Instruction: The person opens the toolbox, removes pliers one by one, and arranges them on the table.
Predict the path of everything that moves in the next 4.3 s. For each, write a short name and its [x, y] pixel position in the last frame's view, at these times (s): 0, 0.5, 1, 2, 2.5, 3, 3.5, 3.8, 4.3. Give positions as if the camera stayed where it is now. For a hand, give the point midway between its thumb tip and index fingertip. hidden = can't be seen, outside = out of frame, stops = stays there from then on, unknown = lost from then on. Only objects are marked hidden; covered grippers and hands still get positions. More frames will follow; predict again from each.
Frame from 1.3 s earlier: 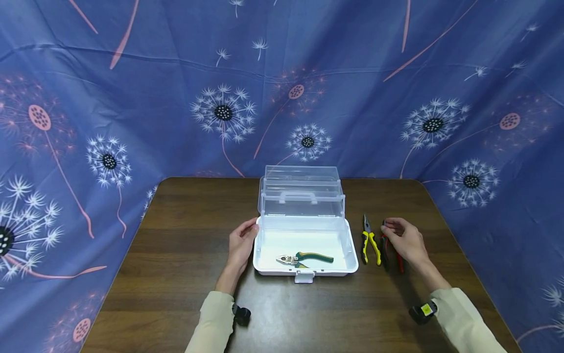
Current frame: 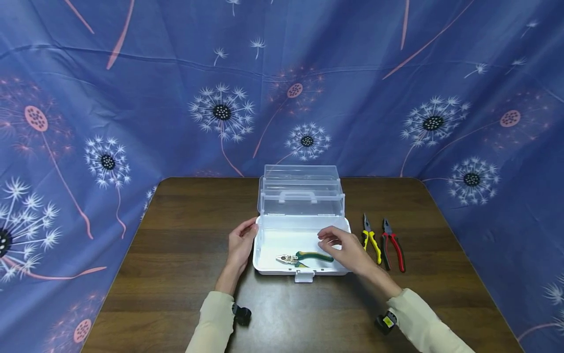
green and yellow pliers: [301, 260] [301, 260] [300, 259] [302, 255] [308, 246] [321, 235] [343, 228] [359, 226] [388, 228]
right hand: [325, 243] [309, 253] [303, 262] [303, 262] [307, 252] [320, 236] [346, 224] [362, 220] [395, 221]

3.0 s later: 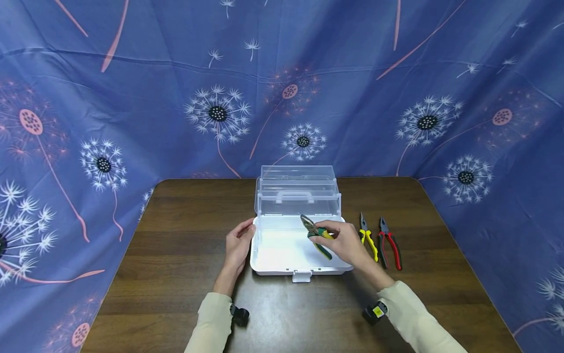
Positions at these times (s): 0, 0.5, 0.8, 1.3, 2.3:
green and yellow pliers: [317, 234] [340, 228] [355, 225] [384, 227] [415, 239]
right hand: [317, 236] [342, 223] [358, 219] [390, 220] [420, 234]

